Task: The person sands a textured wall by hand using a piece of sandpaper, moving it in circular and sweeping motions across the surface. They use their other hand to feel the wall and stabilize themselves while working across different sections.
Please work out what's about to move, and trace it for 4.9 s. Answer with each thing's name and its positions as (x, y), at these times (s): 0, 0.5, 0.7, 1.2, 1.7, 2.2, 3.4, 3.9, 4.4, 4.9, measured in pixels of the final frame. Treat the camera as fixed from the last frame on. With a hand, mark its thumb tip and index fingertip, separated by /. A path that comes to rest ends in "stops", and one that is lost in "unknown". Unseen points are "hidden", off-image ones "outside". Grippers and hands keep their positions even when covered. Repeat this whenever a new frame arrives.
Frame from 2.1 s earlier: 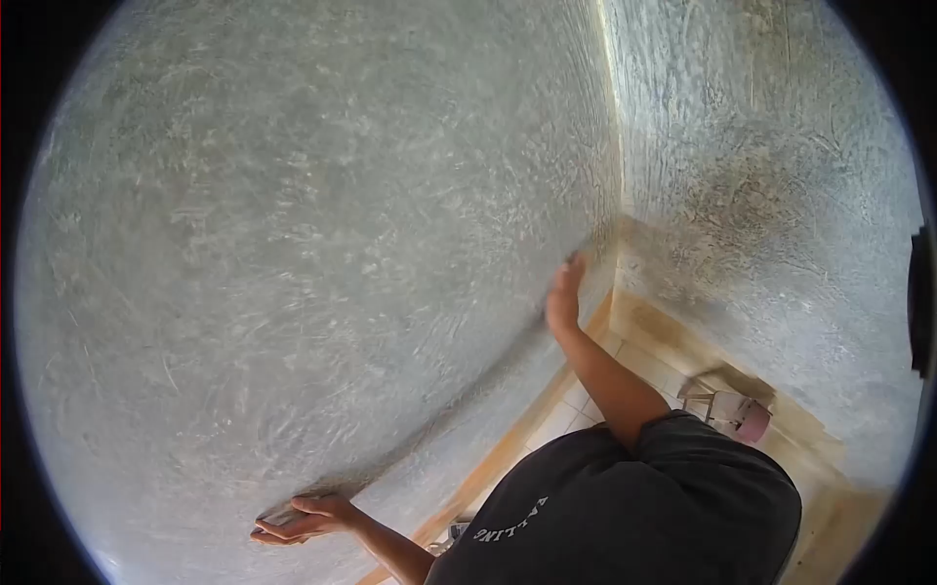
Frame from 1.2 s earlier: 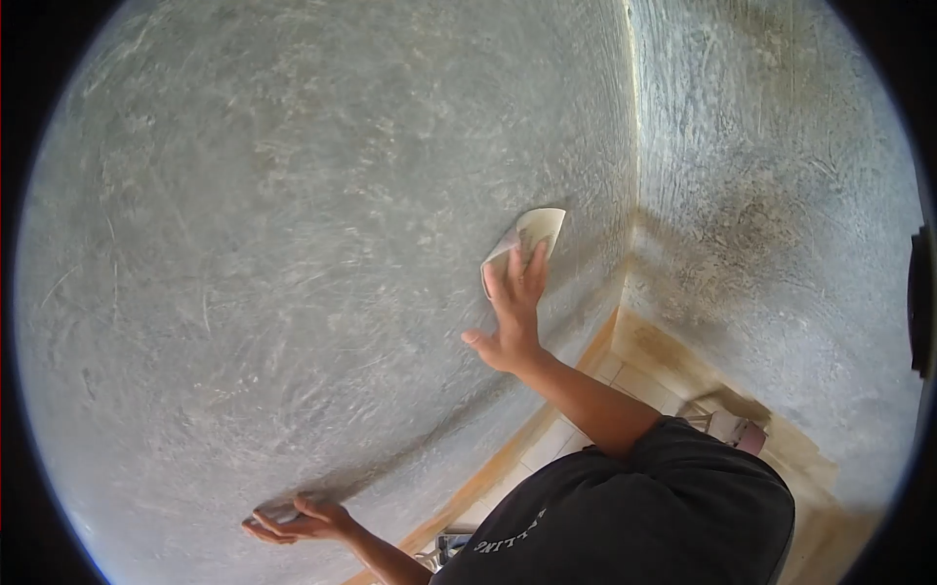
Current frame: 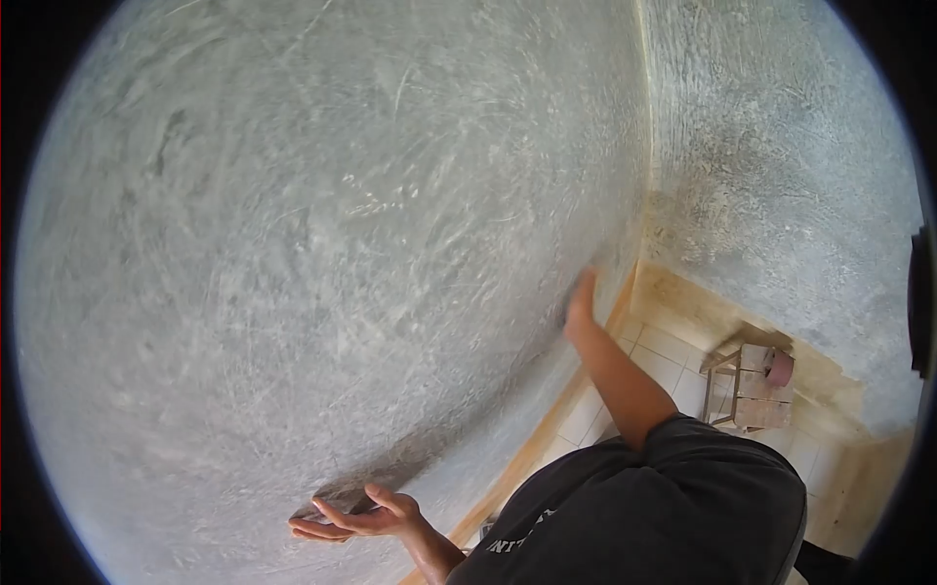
beige sandpaper sheet: (589, 278) (568, 256) (583, 308) (591, 175) (589, 138) (608, 50) (506, 52) outside (159, 181) (187, 274)
right hand: (581, 269)/(570, 271) (522, 312)/(546, 265) (557, 283)/(579, 255) (561, 244)/(567, 197) (596, 196)/(586, 145) (601, 117)/(587, 69) (579, 113)/(538, 82) (506, 68)/(442, 21) (325, 261)/(207, 280) (349, 292)/(228, 347)

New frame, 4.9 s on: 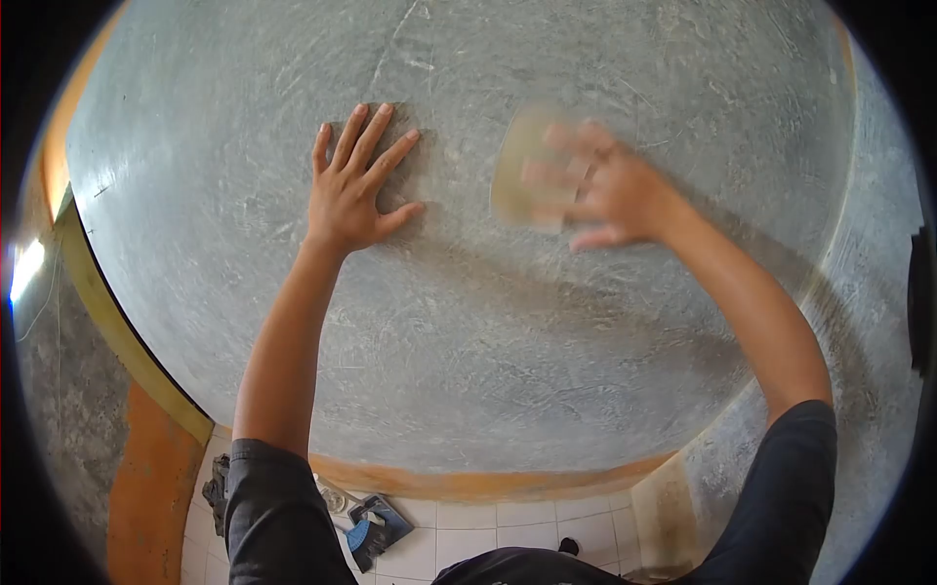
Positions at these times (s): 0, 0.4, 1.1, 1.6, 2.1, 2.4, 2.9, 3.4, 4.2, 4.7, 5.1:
beige sandpaper sheet: (542, 167) (575, 88) (636, 143) (765, 166) (818, 189) (807, 210) (802, 192) (798, 192) (770, 203) (663, 158) (724, 135)
left hand: (428, 208)/(414, 133) (425, 203)/(414, 135) (451, 210)/(435, 145) (643, 194)/(650, 137) (669, 231)/(693, 183) (683, 233)/(698, 185) unknown
right hand: (579, 244)/(532, 203) (558, 171)/(542, 112) (636, 203)/(633, 146) (749, 214)/(761, 171) (792, 214)/(807, 184) (788, 238)/(803, 208) (774, 237)/(784, 202) (751, 238)/(765, 200) (698, 238)/(715, 198) (653, 240)/(644, 195) (672, 182)/(685, 140)

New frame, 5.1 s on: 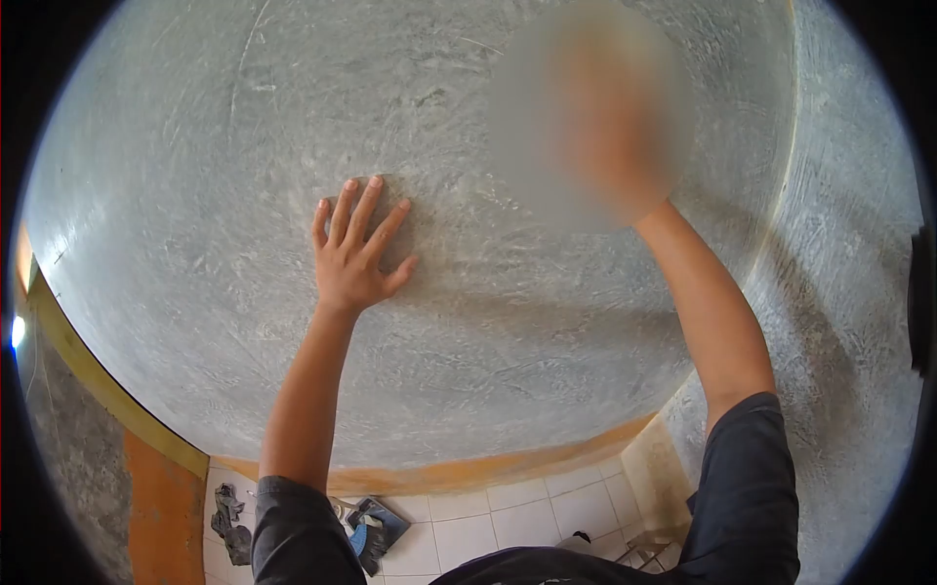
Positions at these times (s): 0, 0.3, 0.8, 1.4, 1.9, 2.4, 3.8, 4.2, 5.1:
beige sandpaper sheet: (603, 66) (655, 75) hidden hidden (766, 37) (697, 17) (642, 41) (714, 31) (777, 162)
left hand: (415, 253)/(404, 203) (412, 251)/(405, 203) (538, 180)/(544, 120) (619, 147)/(607, 86) (613, 148)/(605, 87) (559, 112)/(565, 48) (499, 100)/(486, 34) unknown
right hand: (552, 133)/(555, 83) (590, 121)/(597, 74) (700, 93)/(713, 61) (747, 102)/(761, 81) (720, 56)/(732, 24) (669, 87)/(657, 44) (628, 115)/(623, 57) (684, 71)/(691, 32) (746, 174)/(759, 150)

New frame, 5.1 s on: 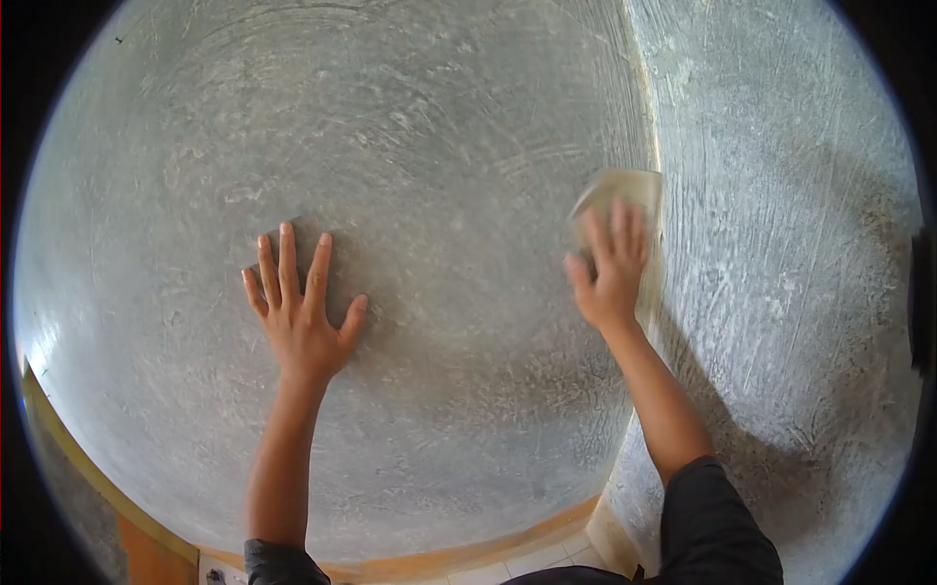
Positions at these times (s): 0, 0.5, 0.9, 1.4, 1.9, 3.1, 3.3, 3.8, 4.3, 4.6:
beige sandpaper sheet: (618, 215) (587, 238) (605, 353) (571, 335) (543, 353) (609, 314) (614, 366) (621, 369) (623, 375) (641, 266)
left hand: (357, 291)/(324, 236) (383, 362)/(351, 319) (366, 432)/(331, 405) (345, 457)/(301, 441) (348, 460)/(307, 441) (400, 437)/(362, 411) (427, 417)/(393, 386) (438, 404)/(397, 377) stops
right hand: (561, 256)/(584, 209) (526, 314)/(536, 261) (549, 382)/(577, 353) (512, 368)/(548, 334) (496, 385)/(530, 355) (568, 350)/(584, 312) (574, 396)/(587, 363) (576, 396)/(596, 364) (579, 401)/(602, 371) (593, 307)/(616, 271)

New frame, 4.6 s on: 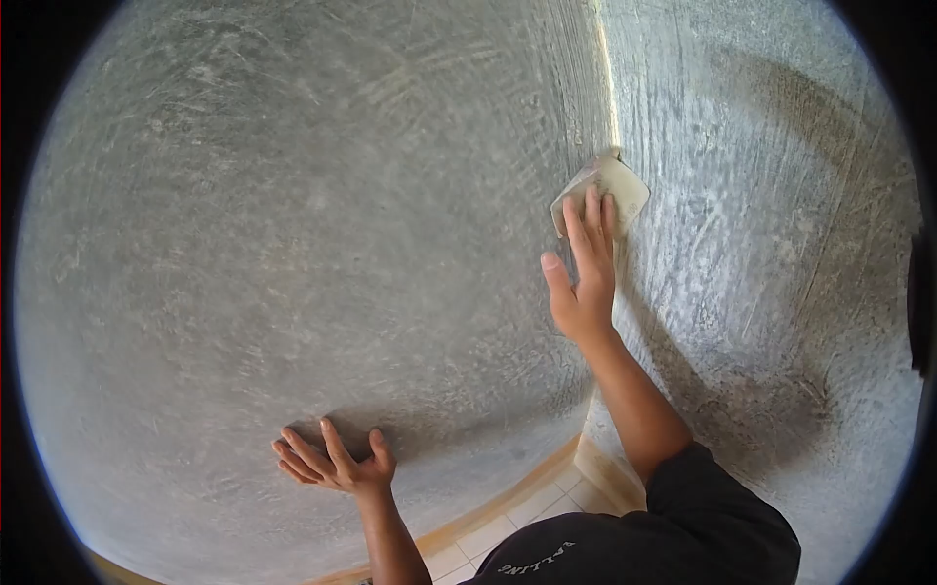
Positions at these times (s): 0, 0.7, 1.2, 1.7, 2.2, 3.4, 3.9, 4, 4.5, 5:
beige sandpaper sheet: (600, 200) (592, 274) (609, 229) (611, 229) (607, 254) (611, 264) (613, 247) (613, 241) (614, 249) (614, 235)
right hand: (543, 263)/(567, 210) (532, 328)/(563, 280) (543, 270)/(584, 224) (548, 266)/(589, 216) (548, 267)/(583, 220) (550, 273)/(578, 228) (566, 262)/(576, 221) (569, 258)/(576, 218) (573, 260)/(575, 224) (577, 247)/(579, 210)

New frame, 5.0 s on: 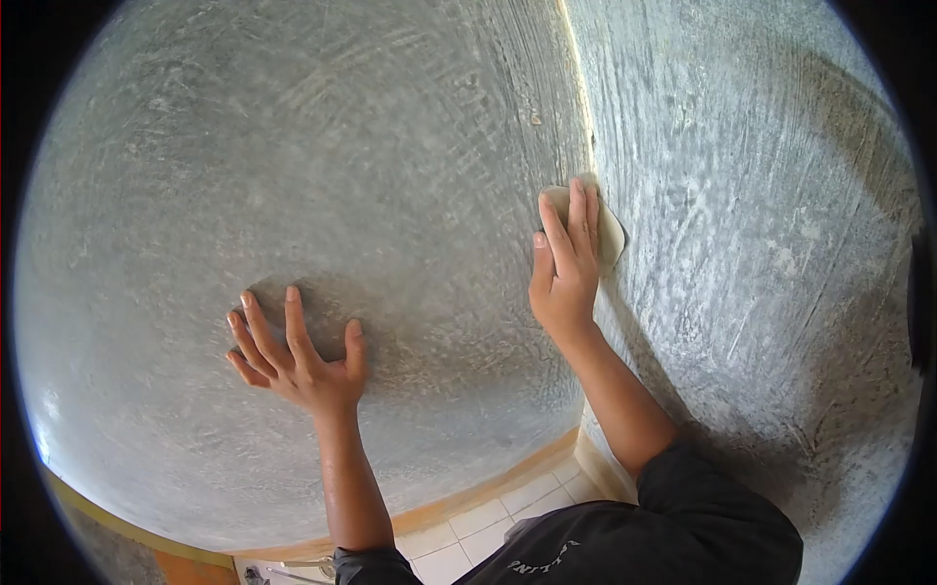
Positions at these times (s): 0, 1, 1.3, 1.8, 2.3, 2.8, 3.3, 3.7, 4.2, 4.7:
beige sandpaper sheet: (584, 225) (585, 206) (585, 200) (581, 172) (578, 153) (567, 160) (417, 118) (304, 97) (209, 270) (229, 345)
left hand: (351, 317)/(290, 287) (349, 319)/(293, 289) (348, 317)/(289, 288) (345, 320)/(292, 290) (343, 319)/(293, 291) (344, 321)/(295, 292) (318, 353)/(272, 319) (174, 379)/(127, 355) (164, 403)/(125, 377) (166, 411)/(128, 387)

